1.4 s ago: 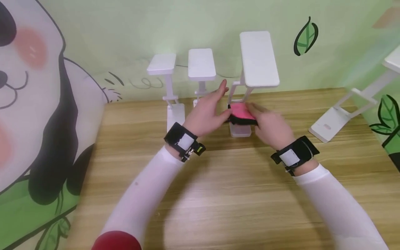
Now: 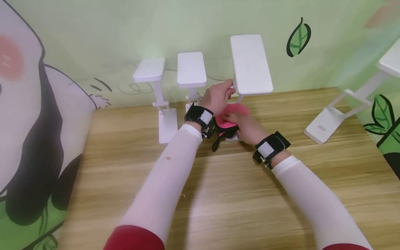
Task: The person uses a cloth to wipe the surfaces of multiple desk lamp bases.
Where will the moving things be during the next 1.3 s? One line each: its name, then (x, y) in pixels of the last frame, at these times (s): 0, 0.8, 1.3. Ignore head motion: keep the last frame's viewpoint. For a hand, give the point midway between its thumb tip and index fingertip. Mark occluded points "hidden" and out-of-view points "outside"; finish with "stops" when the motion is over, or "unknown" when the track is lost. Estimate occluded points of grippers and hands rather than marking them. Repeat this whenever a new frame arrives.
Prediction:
pink cloth with black trim: (230, 119) (230, 130) hidden
right hand: (225, 123) (228, 132) unknown

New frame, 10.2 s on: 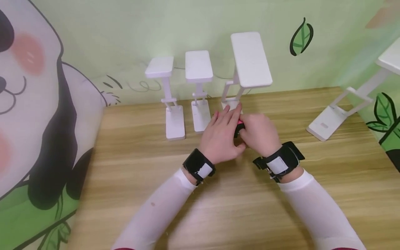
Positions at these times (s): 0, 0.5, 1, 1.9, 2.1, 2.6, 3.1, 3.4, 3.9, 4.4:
pink cloth with black trim: (240, 126) (237, 128) (238, 125) (233, 128) (234, 131) (236, 135) (236, 135) (237, 135) (240, 128) (241, 123)
white folding desk lamp with wide stem: (361, 94) (361, 94) (361, 94) (359, 94) (348, 92) (299, 85) (284, 85) stops
left hand: (236, 122) (228, 122) (222, 120) (217, 122) (218, 125) (221, 128) (221, 129) (222, 128) (225, 121) (234, 120)
right hand: (235, 124) (228, 129) (283, 117) (336, 108) (325, 107) (283, 98) (270, 98) (270, 98) (264, 110) (233, 121)

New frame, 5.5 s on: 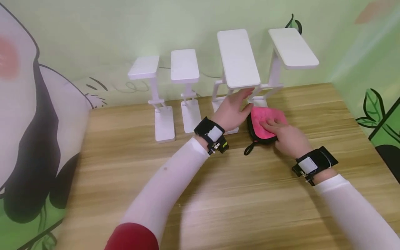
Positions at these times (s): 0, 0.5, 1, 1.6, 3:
pink cloth with black trim: (265, 124) (264, 125) (259, 118) (262, 126) hidden
left hand: (247, 99) (258, 91) stops
right hand: (262, 129) (260, 129) (253, 121) (256, 130) unknown

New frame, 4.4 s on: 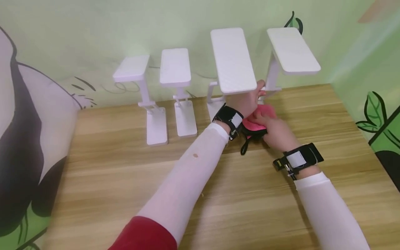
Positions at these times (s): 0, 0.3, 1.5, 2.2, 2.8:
pink cloth with black trim: (258, 121) (258, 133) (256, 128) (258, 130) hidden
right hand: (246, 126) (250, 136) (250, 129) (253, 134) unknown

